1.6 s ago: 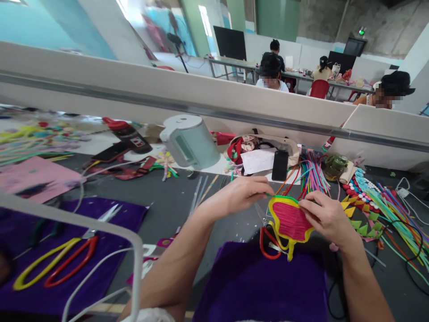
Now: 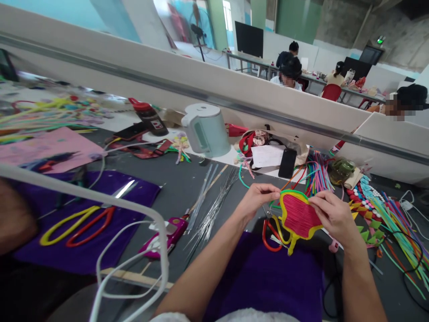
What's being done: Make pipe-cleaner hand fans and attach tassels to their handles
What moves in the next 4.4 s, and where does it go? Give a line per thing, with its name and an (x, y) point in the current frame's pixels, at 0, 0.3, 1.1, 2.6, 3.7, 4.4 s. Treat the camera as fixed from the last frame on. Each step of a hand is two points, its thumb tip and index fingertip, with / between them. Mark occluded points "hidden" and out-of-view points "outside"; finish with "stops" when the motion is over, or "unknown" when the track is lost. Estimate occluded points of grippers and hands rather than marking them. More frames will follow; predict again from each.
green pipe cleaner: (301, 193) (301, 192) (307, 186) (328, 196) (328, 196) (322, 196)
left hand: (283, 196)/(281, 195) (283, 201)/(282, 196) (291, 193)/(295, 189) (295, 190)/(309, 187) (294, 191)/(307, 190) (296, 192)/(309, 192)
right hand: (315, 206)/(307, 203) (316, 205)/(307, 203) (319, 199)/(311, 195) (359, 219)/(349, 215) (358, 219)/(348, 213) (329, 203)/(321, 198)

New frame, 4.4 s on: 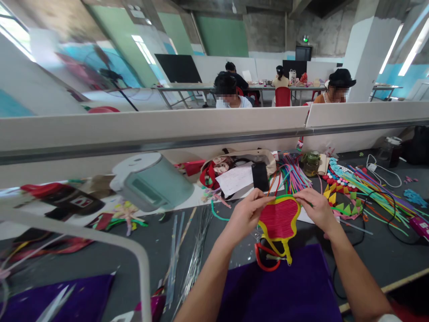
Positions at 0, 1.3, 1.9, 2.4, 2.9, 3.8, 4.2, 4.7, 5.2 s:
red and yellow pipe-cleaner fan: (280, 219) (274, 222) (274, 221) (272, 221) (273, 219) (271, 218) stops
green pipe cleaner: (292, 196) (293, 201) (293, 203) (291, 208) (290, 207) (289, 208) (288, 206) stops
left hand: (265, 204)/(278, 198) (270, 203)/(271, 204) (270, 204)/(272, 204) (266, 203)/(269, 201) (267, 201)/(269, 201) (265, 200)/(268, 200) (265, 200)/(267, 200) stops
right hand: (299, 199)/(291, 198) (299, 210)/(294, 206) (298, 211)/(294, 210) (293, 221)/(290, 220) (294, 225)/(288, 223) (292, 232)/(285, 225) stops

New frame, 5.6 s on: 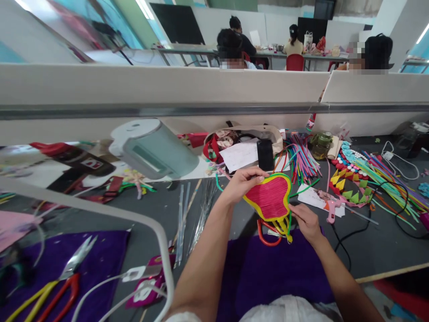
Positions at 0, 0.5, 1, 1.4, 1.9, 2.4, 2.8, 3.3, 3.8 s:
right hand: (294, 215)/(288, 206) (292, 214)/(287, 205) (289, 214)/(282, 207) (287, 215)/(280, 207) (285, 215)/(281, 211) (285, 217)/(281, 217) (282, 222)/(281, 217) (285, 220)/(281, 219) (287, 222)/(283, 220)

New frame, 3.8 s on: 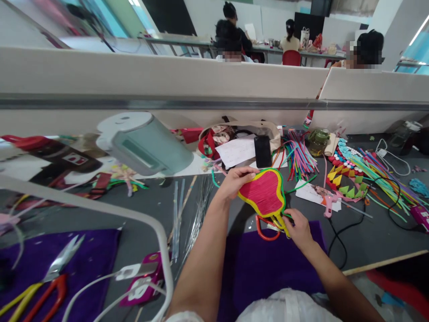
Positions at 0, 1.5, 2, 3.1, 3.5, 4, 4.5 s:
right hand: (285, 217)/(281, 215) (288, 206)/(283, 194) (288, 208)/(282, 196) (290, 207)/(282, 198) (290, 205)/(283, 197) (289, 208)/(284, 200) (288, 209)/(284, 199)

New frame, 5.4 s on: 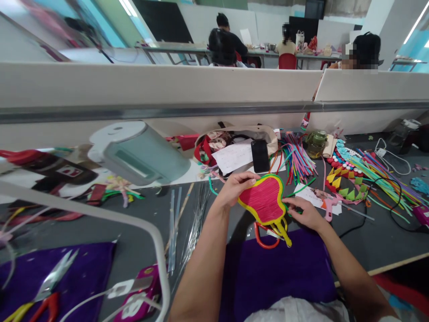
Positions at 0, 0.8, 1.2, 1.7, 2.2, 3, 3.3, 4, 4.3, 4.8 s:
right hand: (291, 211)/(282, 201) (289, 211)/(279, 199) (285, 215)/(281, 206) (284, 217)/(280, 205) stops

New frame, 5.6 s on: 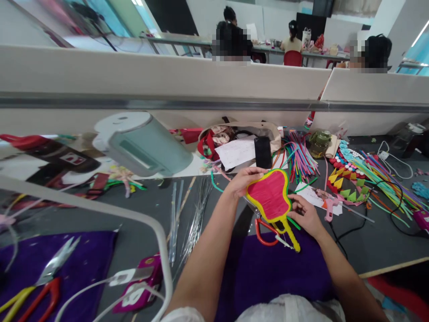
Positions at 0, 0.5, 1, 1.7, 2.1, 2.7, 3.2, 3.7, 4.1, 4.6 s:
red and yellow pipe-cleaner fan: (270, 196) (274, 205) (274, 205) (273, 208) (268, 214) (263, 217) (259, 220) (259, 220) (258, 225) (262, 220)
green pipe cleaner: (288, 185) (290, 194) (290, 195) (287, 196) (287, 199) (283, 202) (279, 194) (281, 194) (282, 194) (284, 193)
left hand: (266, 177)/(267, 174) (269, 186)/(269, 183) (268, 187)/(270, 184) (265, 190)/(267, 188) (263, 193)/(265, 189) (257, 196)/(258, 194) (254, 198)/(256, 196) (255, 199)/(257, 196) (254, 200)/(255, 190) (256, 199)/(258, 196)
right hand: (288, 214)/(287, 198) (292, 219)/(290, 204) (291, 219)/(290, 204) (290, 220)/(289, 207) (287, 229)/(288, 213) (292, 220)/(287, 216) (248, 161)/(246, 161) (213, 181)/(214, 184) (207, 187)/(205, 189) (217, 120)/(231, 120)

